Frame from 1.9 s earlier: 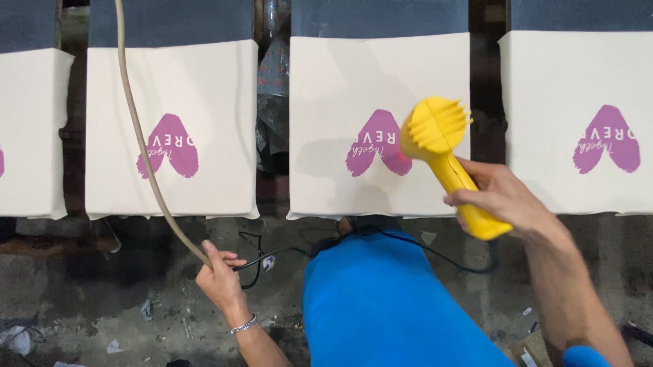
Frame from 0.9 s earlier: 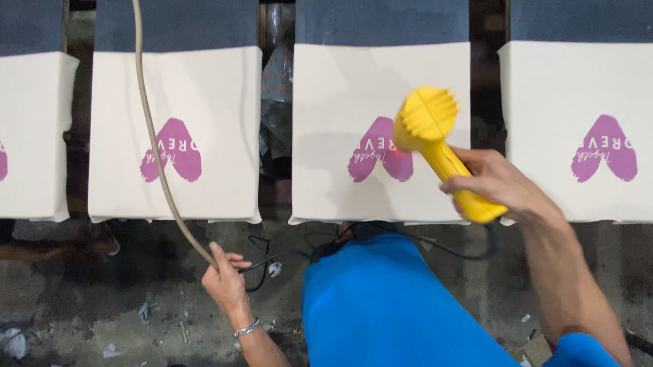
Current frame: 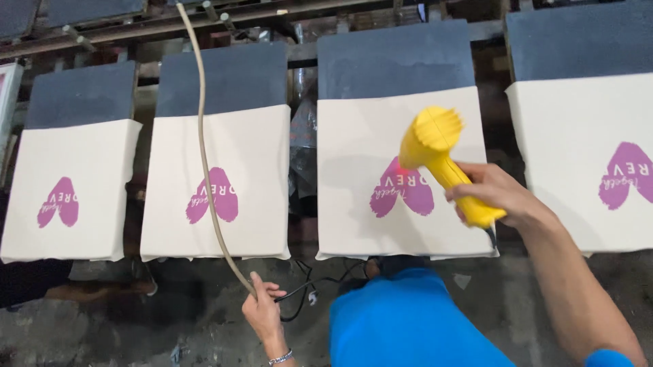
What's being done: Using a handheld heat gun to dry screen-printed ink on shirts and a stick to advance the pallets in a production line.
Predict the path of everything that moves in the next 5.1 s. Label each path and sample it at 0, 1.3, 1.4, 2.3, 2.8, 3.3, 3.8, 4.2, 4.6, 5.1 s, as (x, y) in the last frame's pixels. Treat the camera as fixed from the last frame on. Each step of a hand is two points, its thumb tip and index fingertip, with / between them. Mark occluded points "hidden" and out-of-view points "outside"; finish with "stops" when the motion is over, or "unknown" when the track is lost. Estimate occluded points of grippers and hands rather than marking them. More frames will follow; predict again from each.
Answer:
yellow heat gun: (439, 161) (416, 163) (423, 160) (411, 174) (417, 206) (403, 189) (419, 197) (413, 225) (404, 206) (396, 187)
beige power cable: (203, 158) (196, 174) (197, 174) (204, 191) (198, 200) (201, 202) (203, 205) (200, 202) (203, 197) (184, 206)
left hand: (254, 274)/(281, 288) (248, 282)/(276, 293) (247, 284)/(275, 294) (253, 290)/(281, 301) (248, 294)/(278, 306) (250, 296)/(279, 308) (251, 295)/(280, 308) (248, 292)/(278, 305) (249, 287)/(277, 300) (222, 288)/(253, 296)
right hand: (446, 196)/(440, 190) (427, 194)/(415, 183) (432, 196)/(422, 188) (427, 208)/(417, 200) (435, 234)/(415, 217) (417, 223)/(405, 207) (435, 230)/(417, 208) (432, 252)/(410, 232) (422, 232)/(408, 212) (417, 225)/(399, 208)

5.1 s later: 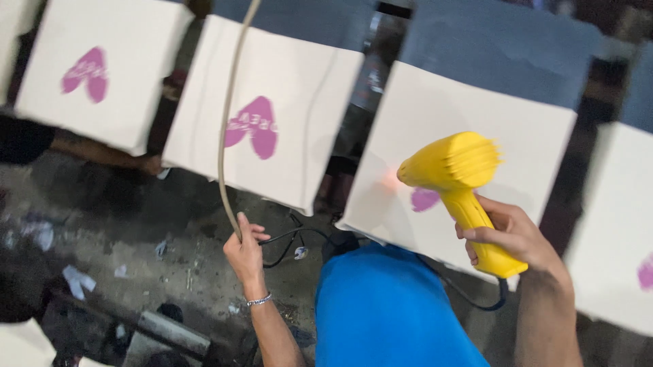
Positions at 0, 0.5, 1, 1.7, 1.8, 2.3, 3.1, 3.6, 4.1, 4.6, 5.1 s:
yellow heat gun: (456, 187) (272, 151) (219, 127) (221, 128) (216, 137) (227, 127) (232, 144) (221, 120) (233, 119) (229, 95) (232, 99)
beige power cable: (225, 120) (113, 102) (69, 88) (69, 73) (69, 72) (72, 76) (78, 75) (80, 76) (81, 71) (88, 59) (96, 52)
left hand: (241, 216)/(266, 233) (119, 198)/(147, 204) (60, 180)/(85, 190) (60, 164)/(84, 174) (61, 162)/(85, 173) (61, 161)/(87, 172) (67, 161)/(92, 172) (67, 166)/(91, 176) (64, 167)/(89, 177) (70, 164)/(94, 174) (72, 160)/(96, 170)
right hand: (463, 233)/(448, 208) (277, 189)/(274, 158) (212, 164)/(226, 138) (211, 162)/(226, 136) (207, 167)/(219, 143) (216, 163)/(232, 140) (222, 175)/(236, 151) (215, 151)/(228, 127) (223, 147)/(238, 130) (221, 124)/(234, 108) (225, 125)/(233, 121)

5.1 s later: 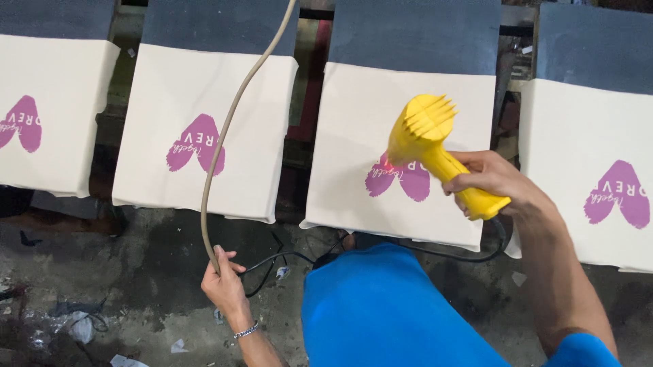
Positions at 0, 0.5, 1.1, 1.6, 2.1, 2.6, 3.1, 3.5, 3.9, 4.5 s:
yellow heat gun: (436, 153) (439, 131) (449, 138) (461, 196) (452, 184) (470, 215) (478, 193) (469, 160) (392, 115) (170, 165)
beige power cable: (225, 127) (221, 128) (229, 125) (230, 127) (231, 131) (237, 125) (226, 130) (229, 121) (195, 117) (34, 120)
left hand: (218, 249)/(238, 254) (219, 247)/(239, 254) (225, 241)/(244, 248) (228, 238)/(248, 245) (232, 238)/(252, 245) (232, 234)/(250, 242) (227, 239)/(246, 247) (214, 244)/(238, 248) (164, 247)/(186, 259) outside/(26, 262)
right hand: (442, 183)/(430, 175) (441, 173)/(433, 161) (454, 177)/(443, 165) (471, 228)/(448, 196) (465, 224)/(447, 192) (486, 251)/(457, 221) (491, 223)/(469, 201) (480, 192)/(460, 170) (404, 165)/(390, 149) (170, 202)/(172, 173)

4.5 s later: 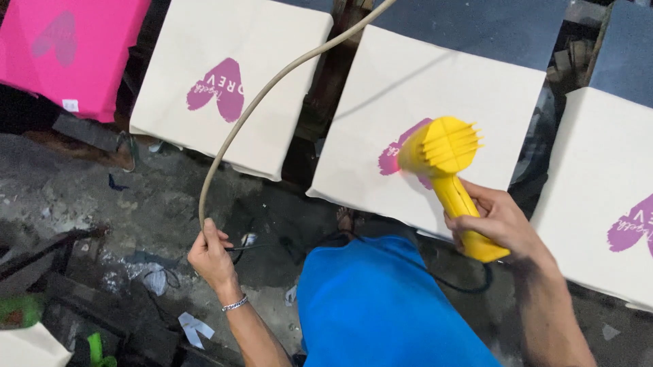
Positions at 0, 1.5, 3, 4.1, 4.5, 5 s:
yellow heat gun: (446, 178) (443, 145) (438, 170) (458, 125) (470, 133) (475, 131)
beige power cable: (264, 90) (458, 195) (234, 84) (259, 86) (276, 74) (277, 70)
left hand: (208, 219)/(229, 238) (338, 331)/(362, 339) (175, 200)/(191, 221) (172, 195)/(187, 220) (174, 192)/(191, 217) (183, 188)/(199, 217)
right hand: (449, 223)/(433, 185) (437, 195)/(434, 175) (445, 209)/(431, 177) (449, 166)/(442, 146) (472, 171)/(457, 146) (464, 170)/(459, 161)

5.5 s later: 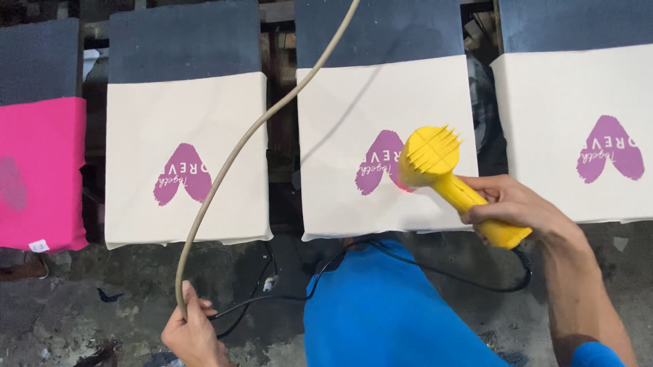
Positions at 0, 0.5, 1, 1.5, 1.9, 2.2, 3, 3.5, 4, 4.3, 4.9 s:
yellow heat gun: (446, 181) (440, 165) (462, 186) (437, 136) (421, 152) (378, 127) (145, 204) (144, 205) (128, 192) (127, 197) (139, 208)
beige power cable: (240, 143) (233, 149) (239, 148) (222, 143) (212, 145) (204, 129) (20, 139) (11, 147) (26, 141) (26, 141) (38, 138)
left hand: (187, 283)/(213, 304) (193, 282)/(217, 302) (198, 287)/(213, 301) (177, 290)/(211, 300) (166, 298)/(200, 304) (140, 311)/(174, 310) outside outside outside outside outside
right hand: (465, 217)/(435, 186) (455, 202)/(436, 168) (486, 223)/(457, 184) (449, 171)/(429, 147) (437, 195)/(417, 171) (397, 179)/(380, 158) (149, 244)/(149, 209) (143, 243)/(153, 206) (126, 230)/(139, 209) (126, 233)/(135, 209) (136, 246)/(148, 210)

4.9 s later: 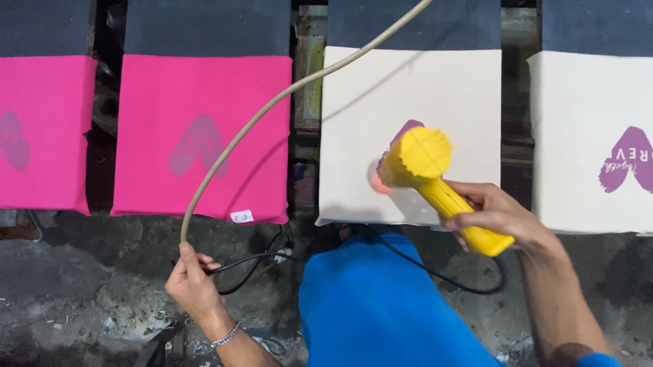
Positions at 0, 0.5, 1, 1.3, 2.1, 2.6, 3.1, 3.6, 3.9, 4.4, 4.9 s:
yellow heat gun: (433, 185) (438, 149) (444, 155) (450, 149) (460, 106) (464, 131) (459, 170) (462, 160) (482, 162) (466, 158) (472, 115)
beige power cable: (281, 96) (288, 98) (275, 97) (296, 99) (289, 95) (295, 96) (282, 94) (291, 102) (284, 102) stops
right hand: (450, 226)/(426, 187) (440, 191)/(427, 151) (461, 192)/(439, 164) (465, 187)/(442, 161) (457, 148)/(446, 126) (473, 168)/(453, 146) (472, 209)/(450, 174) (472, 201)/(453, 165) (491, 202)/(474, 164) (476, 201)/(456, 163) (480, 158)/(462, 125)

